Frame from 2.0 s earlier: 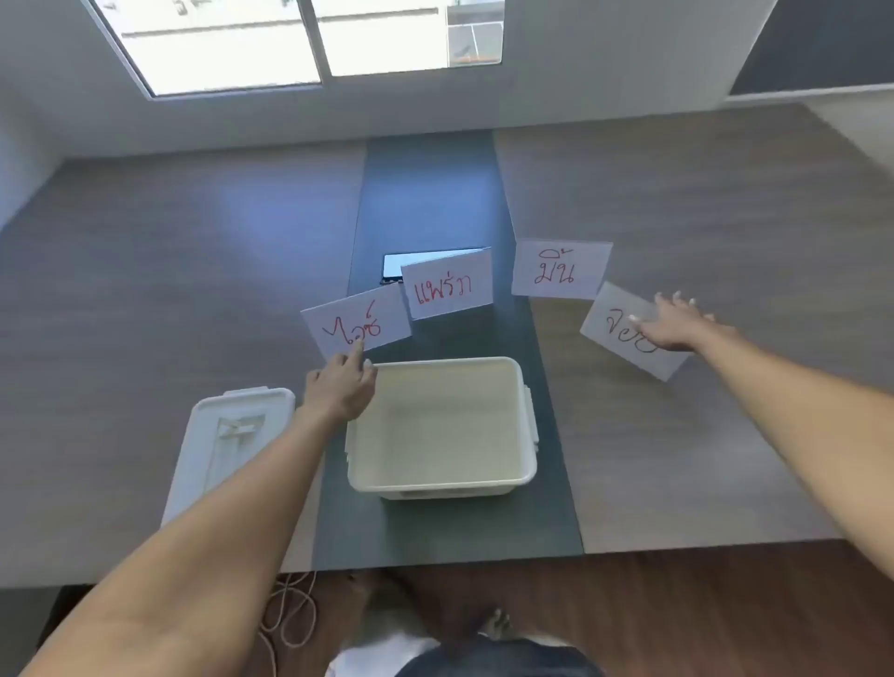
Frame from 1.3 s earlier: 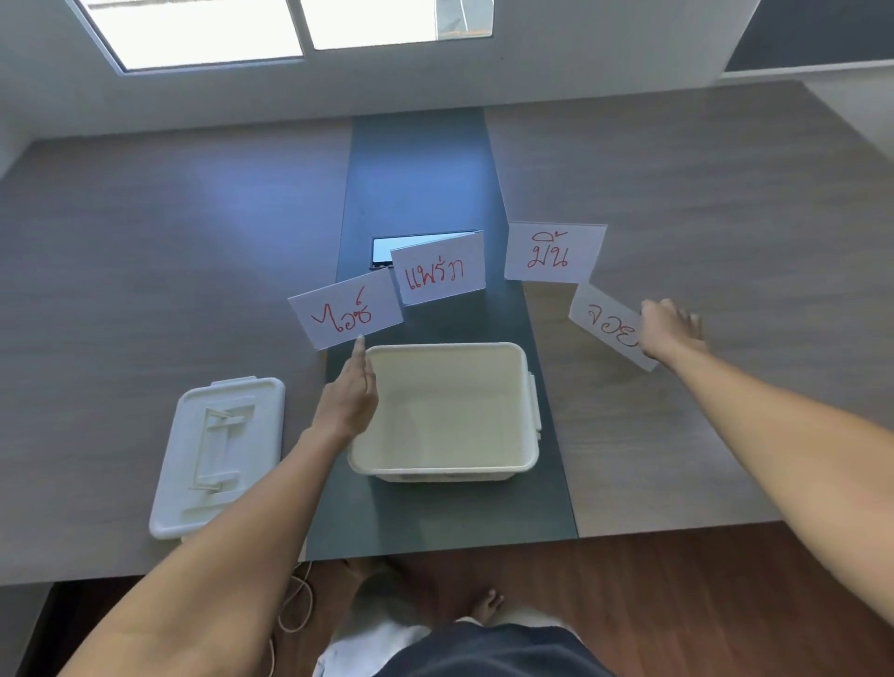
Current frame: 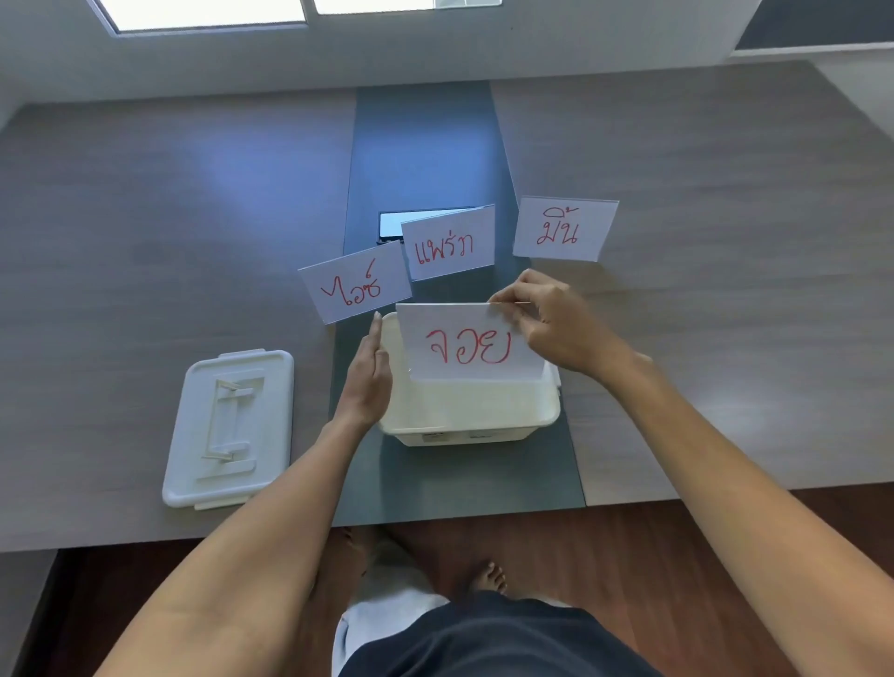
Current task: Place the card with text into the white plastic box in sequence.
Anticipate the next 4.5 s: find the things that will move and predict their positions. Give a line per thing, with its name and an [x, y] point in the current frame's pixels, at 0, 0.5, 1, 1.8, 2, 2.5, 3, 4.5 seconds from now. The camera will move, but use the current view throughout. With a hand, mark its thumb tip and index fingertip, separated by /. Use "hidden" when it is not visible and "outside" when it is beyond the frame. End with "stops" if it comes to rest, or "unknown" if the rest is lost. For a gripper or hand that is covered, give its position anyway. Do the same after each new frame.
white card with red text จอย: [471, 342] [458, 407] [466, 413] stops
white card with red text มิ้น: [564, 229] [564, 229] [564, 229] [564, 229] [558, 240] [545, 208] [479, 284] [465, 407]
right hand: [504, 306]/[494, 301] [497, 386]/[483, 389] [499, 280]/[497, 286] [566, 224]/[573, 198] [574, 234]/[569, 226] [555, 186]/[551, 187] [491, 255]/[484, 239] [453, 220]/[454, 193]

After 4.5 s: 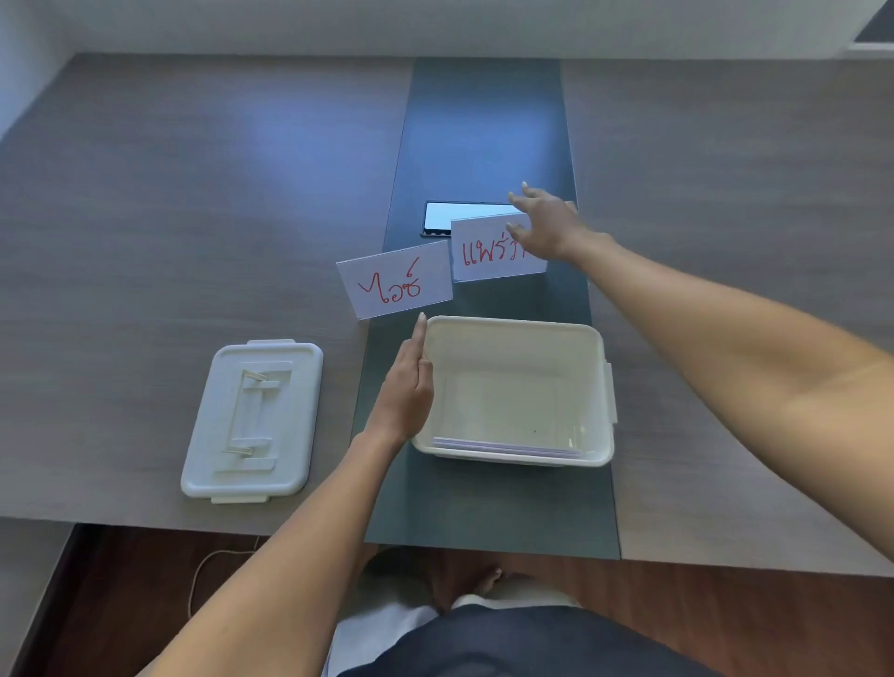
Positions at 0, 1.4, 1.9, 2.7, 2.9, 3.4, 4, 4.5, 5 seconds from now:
white card with red text แพร่วา: [499, 247] [525, 231] [519, 360] [503, 437] stops
white card with red text ไอซ์: [397, 281] [397, 281] [397, 281] [397, 281] [397, 281] [397, 281] [401, 273] [470, 260] [501, 376]
right hand: [510, 226]/[513, 195] [581, 199]/[569, 197] [580, 331]/[563, 323] [524, 352]/[512, 351] [497, 285]/[483, 282] [442, 255]/[432, 231] [450, 242]/[436, 248] [537, 226]/[524, 225] [575, 354]/[555, 344]

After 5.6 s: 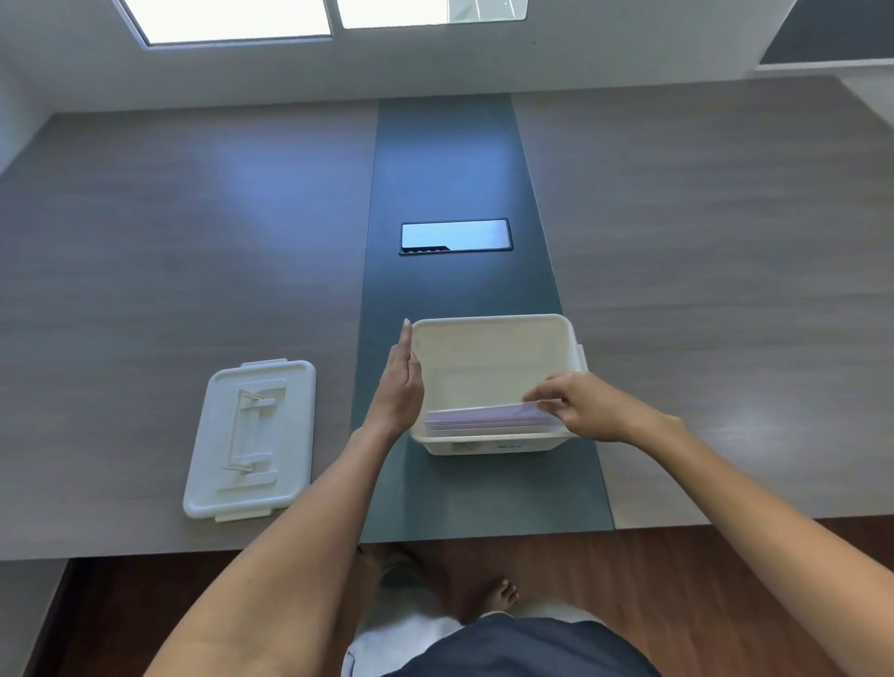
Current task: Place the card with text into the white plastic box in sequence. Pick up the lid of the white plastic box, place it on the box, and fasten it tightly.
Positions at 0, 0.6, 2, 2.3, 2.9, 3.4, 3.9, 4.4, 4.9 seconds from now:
white plastic box lid with handle: [251, 437] [251, 437] [250, 437] [248, 430] [273, 298] [469, 308] [497, 378] stops
left hand: [410, 357]/[407, 322] [416, 350]/[406, 319] [208, 502]/[210, 515] [204, 504]/[212, 508] [188, 331]/[196, 348] [373, 319]/[371, 331] [408, 367]/[411, 378] stops
right hand: [547, 403]/[525, 401] [493, 321]/[488, 293] [261, 373]/[281, 373] [272, 367]/[286, 367] [338, 242]/[355, 255] [544, 265]/[567, 286] [573, 363]/[591, 375] [570, 366]/[585, 372] [570, 369]/[570, 376]

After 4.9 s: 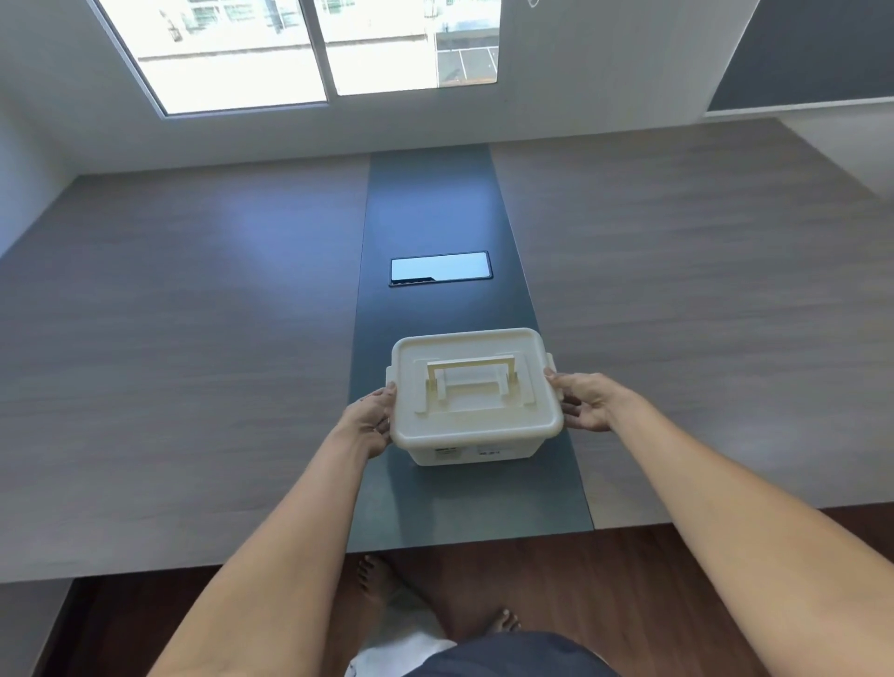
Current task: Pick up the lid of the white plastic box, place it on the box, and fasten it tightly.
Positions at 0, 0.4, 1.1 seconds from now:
left hand: [398, 385]/[398, 390] [401, 380]/[396, 381] [396, 373]/[383, 364]
right hand: [540, 376]/[542, 384] [542, 372]/[551, 383] [543, 366]/[539, 362]

